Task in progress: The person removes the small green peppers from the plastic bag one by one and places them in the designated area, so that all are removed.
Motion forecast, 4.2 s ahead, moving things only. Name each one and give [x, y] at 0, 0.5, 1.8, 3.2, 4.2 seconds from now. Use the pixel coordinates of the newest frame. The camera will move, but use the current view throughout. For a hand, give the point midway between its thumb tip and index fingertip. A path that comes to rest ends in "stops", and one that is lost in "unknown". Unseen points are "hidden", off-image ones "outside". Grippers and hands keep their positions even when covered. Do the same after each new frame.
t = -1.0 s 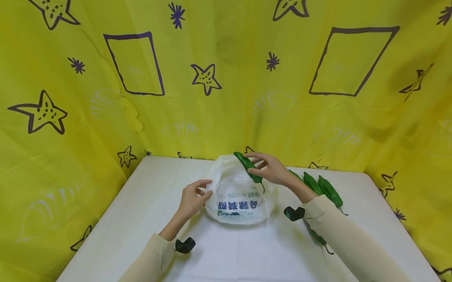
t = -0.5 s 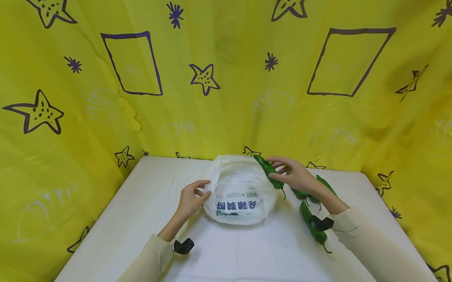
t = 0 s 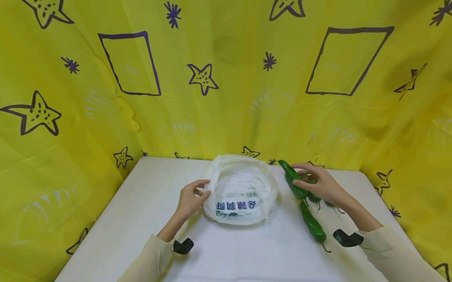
small green pepper: [294, 179] [313, 190] [333, 219] [334, 226] [330, 227]
right hand: [296, 175] [318, 185] [336, 213] [336, 218] [341, 212]

